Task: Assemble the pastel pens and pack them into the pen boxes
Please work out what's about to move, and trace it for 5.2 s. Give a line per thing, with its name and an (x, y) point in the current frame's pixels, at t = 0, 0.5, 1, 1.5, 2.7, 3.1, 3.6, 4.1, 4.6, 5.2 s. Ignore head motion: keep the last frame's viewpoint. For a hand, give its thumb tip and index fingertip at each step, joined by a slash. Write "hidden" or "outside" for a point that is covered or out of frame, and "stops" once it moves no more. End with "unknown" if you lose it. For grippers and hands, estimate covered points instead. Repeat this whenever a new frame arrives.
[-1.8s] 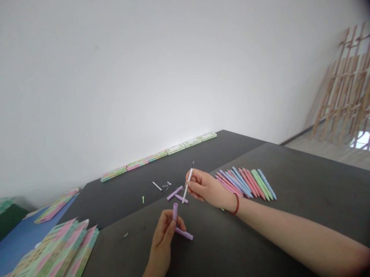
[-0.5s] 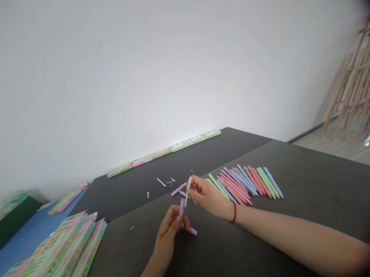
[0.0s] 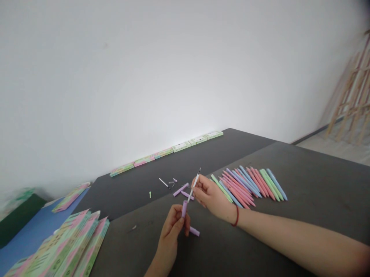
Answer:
white ink refill: (193, 187) (187, 201) (186, 205) (186, 207) (173, 220) (177, 218) (179, 214) (180, 215) (169, 205) (173, 207)
purple tapered pen front section: (193, 231) (193, 231) (193, 231) (193, 231) (193, 231) (193, 231) (193, 231) (193, 231) (190, 229) (185, 182)
small metal spring: hidden hidden hidden hidden hidden hidden (186, 206) (184, 211) (170, 199) (175, 201)
left hand: (184, 216)/(187, 217) (184, 215)/(187, 215) (184, 213)/(188, 214) (185, 216)/(189, 215) (172, 223)/(176, 232) (175, 221)/(177, 231) (178, 218)/(180, 227) (180, 219)/(182, 228) (168, 210)/(172, 219) (172, 211)/(174, 221)
right hand: (193, 190)/(194, 192) (187, 205)/(188, 207) (187, 196)/(191, 200) (187, 198)/(189, 201) unknown

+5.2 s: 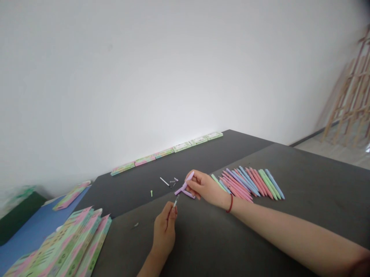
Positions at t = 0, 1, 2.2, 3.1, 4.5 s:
purple pen barrel: hidden (179, 216) hidden hidden (160, 210)
purple tapered pen front section: (188, 180) (187, 210) (183, 212) (184, 214) (177, 214)
left hand: (174, 208)/(176, 218) (180, 218)/(182, 212) (172, 216)/(181, 207) (173, 217)/(182, 207) (154, 200)/(159, 207)
right hand: (187, 183)/(187, 187) (185, 215)/(187, 214) (182, 216)/(186, 217) (182, 217)/(185, 213) (182, 215)/(183, 221)

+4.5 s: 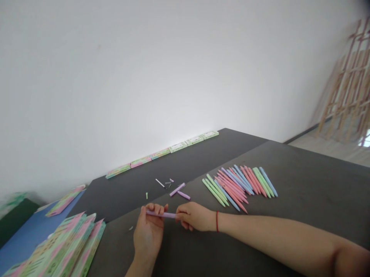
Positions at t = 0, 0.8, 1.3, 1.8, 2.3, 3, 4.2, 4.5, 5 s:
purple pen barrel: (154, 213) (154, 209) (137, 215) (135, 217) (149, 217) (203, 173) hidden hidden (209, 179)
purple tapered pen front section: (172, 216) (170, 213) (163, 226) (164, 227) (172, 227) (211, 182) hidden hidden (217, 189)
small purple pen clicker: (172, 180) (172, 180) (172, 180) (172, 180) (172, 180) (172, 180) hidden hidden (172, 204)
left hand: (148, 204)/(153, 210) (161, 205)/(161, 206) (130, 206)/(138, 223) (127, 206)/(137, 223) (146, 208)/(153, 223) (164, 205)/(170, 202) (175, 209)/(179, 218) (175, 209)/(179, 218) (171, 206)/(173, 205)
right hand: (177, 217)/(178, 223) (176, 218)/(180, 221) (172, 208)/(175, 223) (173, 213)/(175, 222) (172, 235)/(176, 225) (213, 182)/(221, 186) (168, 182)/(169, 179) (169, 183)/(170, 180) (174, 207)/(171, 205)

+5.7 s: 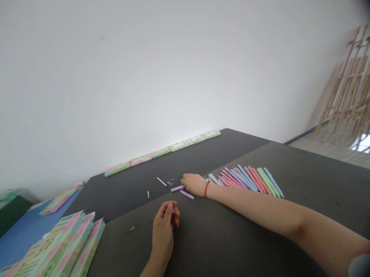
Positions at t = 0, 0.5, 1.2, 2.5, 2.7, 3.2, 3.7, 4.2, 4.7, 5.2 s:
small purple pen clicker: (173, 210) (175, 210) (179, 215) (172, 212) (173, 212) (167, 211) (169, 208) (169, 208) (164, 209) (167, 211)
purple pen barrel: (179, 188) (183, 197) (185, 209) (181, 213) (182, 212) (185, 207) (185, 210) (183, 213) (186, 218) (186, 218)
left hand: (173, 204)/(176, 205) (174, 204)/(177, 205) (177, 207)/(181, 210) (175, 208)/(174, 203) (175, 206)/(173, 202) (169, 205)/(167, 207) (171, 206)/(170, 202) (167, 204)/(168, 202) (163, 203)/(165, 206) (164, 203)/(167, 207)
right hand: (186, 187)/(184, 189) (186, 204)/(184, 206) (190, 223)/(184, 221) (185, 217)/(182, 225) (184, 213)/(181, 223) (183, 206)/(184, 214) (184, 210)/(184, 216) (187, 218)/(186, 216) (181, 190)/(182, 191) (160, 167)/(161, 165)

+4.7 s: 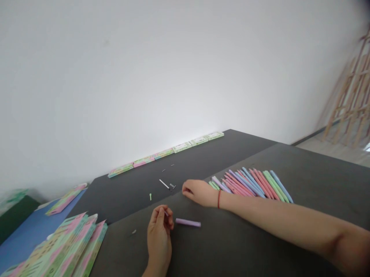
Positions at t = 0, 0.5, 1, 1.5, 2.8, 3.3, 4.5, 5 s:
purple pen barrel: (188, 222) (188, 222) (188, 222) (188, 222) (188, 222) (188, 222) (172, 214) (174, 214)
left hand: (165, 207)/(167, 210) (167, 207)/(169, 210) (168, 207)/(170, 211) (169, 207)/(170, 210) (170, 207)/(170, 206) (170, 209)/(171, 209) (172, 212)/(170, 218) (173, 215)/(169, 223)
right hand: (184, 193)/(184, 194) (163, 169)/(164, 166) (168, 183)/(168, 181) (181, 187)/(176, 189) (187, 212)/(185, 211) unknown

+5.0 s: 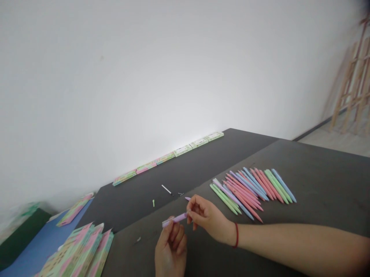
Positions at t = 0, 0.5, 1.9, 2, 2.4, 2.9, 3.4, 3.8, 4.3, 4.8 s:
purple pen barrel: (175, 220) (182, 220) (204, 218) (203, 219) (205, 214) (200, 208) (201, 239) (197, 219) (197, 214) (199, 212)
small clear plastic pen part: (196, 225) (196, 225) (196, 225) (196, 225) (196, 225) (196, 225) (195, 229) (195, 234) (192, 221) (190, 217)
left hand: (174, 221)/(171, 229) (179, 222)/(179, 231) (185, 216)/(181, 220) (185, 216)/(182, 220) (179, 216)/(178, 220) (182, 216)/(181, 218) (184, 216)/(183, 219) (180, 217)/(180, 221) (182, 219)/(182, 221) (184, 220)/(182, 218)
right hand: (186, 214)/(189, 213) (189, 220)/(184, 217) (207, 222)/(201, 220) (205, 221)/(202, 221) (209, 218)/(205, 209) (205, 214)/(202, 212) (205, 249)/(205, 236) (194, 228)/(195, 228) (191, 221)/(193, 223) (193, 221)/(192, 219)

